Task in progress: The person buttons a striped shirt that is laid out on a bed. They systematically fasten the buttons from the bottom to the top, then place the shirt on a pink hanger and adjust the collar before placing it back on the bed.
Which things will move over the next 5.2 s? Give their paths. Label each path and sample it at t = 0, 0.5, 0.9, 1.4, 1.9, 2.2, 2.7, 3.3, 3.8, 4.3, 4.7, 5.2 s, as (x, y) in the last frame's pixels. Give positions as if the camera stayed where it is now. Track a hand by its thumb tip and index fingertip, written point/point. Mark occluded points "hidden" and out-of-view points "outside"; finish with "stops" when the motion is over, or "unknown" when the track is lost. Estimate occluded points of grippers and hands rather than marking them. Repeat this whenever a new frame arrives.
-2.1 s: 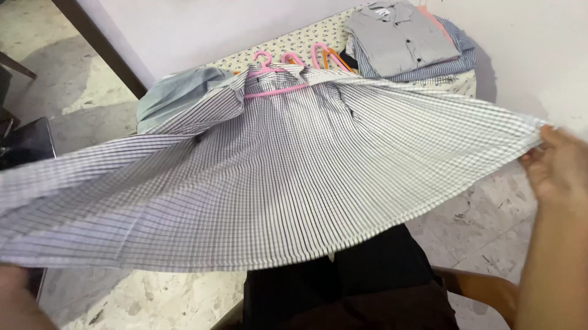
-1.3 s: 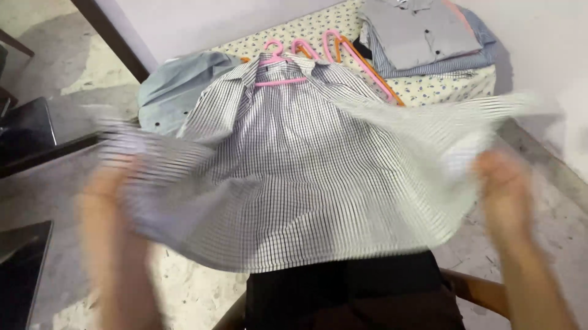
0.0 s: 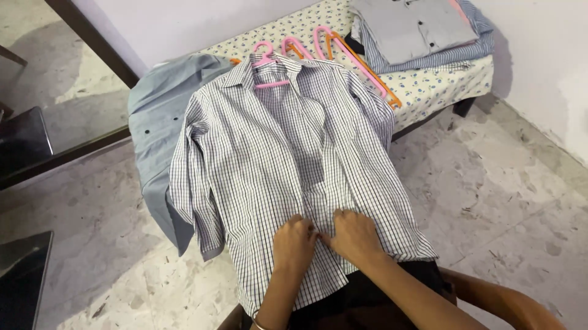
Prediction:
white striped shirt: (296, 171) (297, 175) (296, 177) (296, 179) (296, 176) (297, 174) (298, 181) (304, 186) (303, 183) (301, 173) (301, 175) (303, 199)
left hand: (314, 233)/(308, 229) (310, 233)/(308, 234) (309, 227)/(308, 225) (310, 223)/(307, 220) (310, 218)/(306, 216) (311, 218)/(309, 216) (316, 226)/(314, 223) (321, 225)/(318, 221) (325, 224)/(323, 222) (326, 215)/(327, 215) (317, 223)/(318, 222) (320, 234)/(321, 234)
right hand: (321, 238)/(342, 225) (318, 233)/(342, 228) (320, 237)/(340, 228) (330, 238)/(340, 217) (323, 233)/(342, 221) (336, 228)/(341, 223) (334, 239)/(339, 228) (333, 228)/(336, 225) (330, 233)/(330, 232) (332, 221)/(328, 219) (336, 223)/(334, 222) (341, 239)/(338, 236)

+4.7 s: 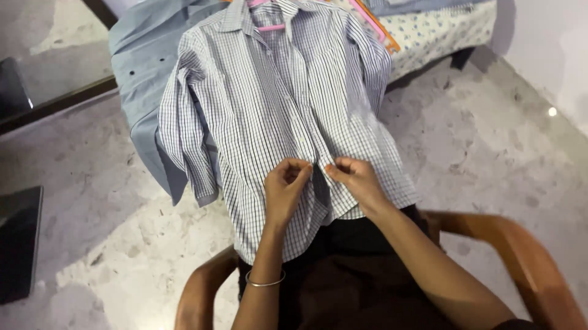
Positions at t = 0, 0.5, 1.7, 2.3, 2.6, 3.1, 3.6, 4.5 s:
white striped shirt: (292, 121) (294, 145) (300, 165) (299, 172) (301, 166) stops
left hand: (308, 167)/(309, 167) (311, 179)/(312, 179) (316, 186)/(319, 184) (318, 190)/(320, 193) (318, 189)/(322, 192) (319, 188)/(323, 189) (319, 191)/(323, 192) (323, 190)/(323, 188)
right hand: (326, 168)/(324, 169) (331, 183)/(329, 182) (330, 194)/(333, 184) (328, 199)/(330, 190) (334, 191)/(337, 181) (330, 199)/(330, 189) (332, 186)/(327, 186) (329, 196)/(329, 189)

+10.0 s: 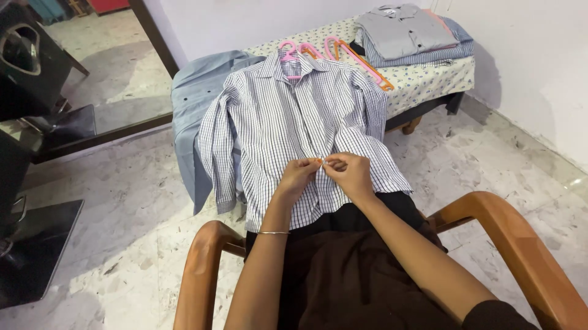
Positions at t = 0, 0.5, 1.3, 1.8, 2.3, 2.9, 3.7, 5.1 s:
left hand: (320, 162)/(324, 164) (320, 161)/(325, 165) (319, 162)/(323, 169) (320, 163)/(325, 171) (324, 167)/(325, 169) (318, 157)/(318, 155) (311, 157)/(308, 155) (316, 143)/(316, 139)
right hand: (325, 165)/(326, 158) (324, 166)/(327, 160) (324, 165)/(326, 157) (325, 166)/(327, 163) (327, 159)/(329, 159) (325, 149)/(329, 150) (328, 151)/(329, 145) (332, 135)/(332, 128)

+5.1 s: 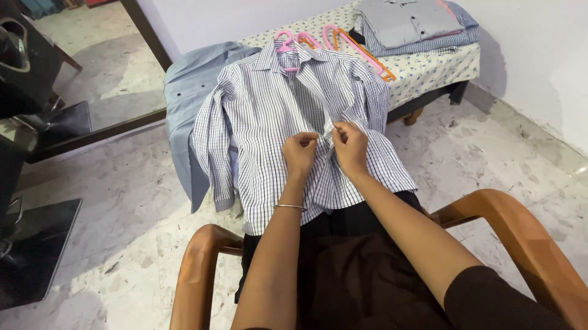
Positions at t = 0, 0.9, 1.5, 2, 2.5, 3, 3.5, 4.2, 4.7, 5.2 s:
left hand: (314, 140)/(314, 136) (315, 140)/(313, 136) (315, 141)/(311, 139) (316, 142)/(312, 143) (314, 142)/(307, 144) (316, 137)/(310, 141) (316, 141)/(308, 144) stops
right hand: (331, 132)/(331, 124) (325, 139)/(324, 133) (323, 142)/(322, 134) (322, 139)/(322, 136) (321, 145)/(321, 140) (322, 144)/(324, 139) (322, 141)/(323, 139) (324, 141)/(324, 140) (324, 140)/(323, 138) (321, 144)/(319, 134)

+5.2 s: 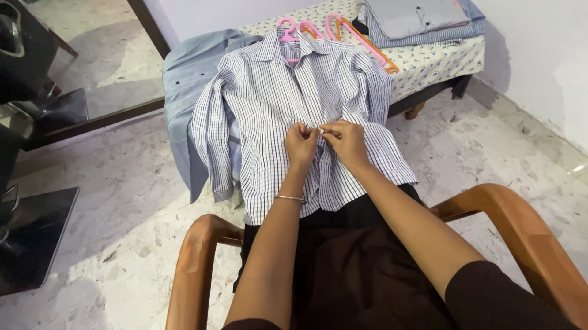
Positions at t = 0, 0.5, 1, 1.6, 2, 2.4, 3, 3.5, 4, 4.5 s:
white striped shirt: (303, 125) (304, 125) (304, 124) (304, 124) (305, 124) (306, 125) (302, 117) (301, 113) (305, 106) (305, 107)
left hand: (316, 129)/(306, 136) (317, 129)/(306, 133) (316, 130)/(307, 134) (316, 129)/(306, 135) (317, 129)/(308, 134) (316, 131)/(308, 134) (296, 126)/(294, 122) (295, 121)/(292, 118) (298, 117)/(297, 113) (303, 125)/(296, 121)
right hand: (323, 134)/(321, 124) (324, 135)/(324, 127) (322, 132)/(325, 129) (322, 131)/(325, 127) (322, 133)/(324, 126) (322, 133)/(324, 128) (329, 124)/(329, 124) (305, 123)/(312, 125) (311, 119)/(312, 123) (314, 120)/(313, 123)

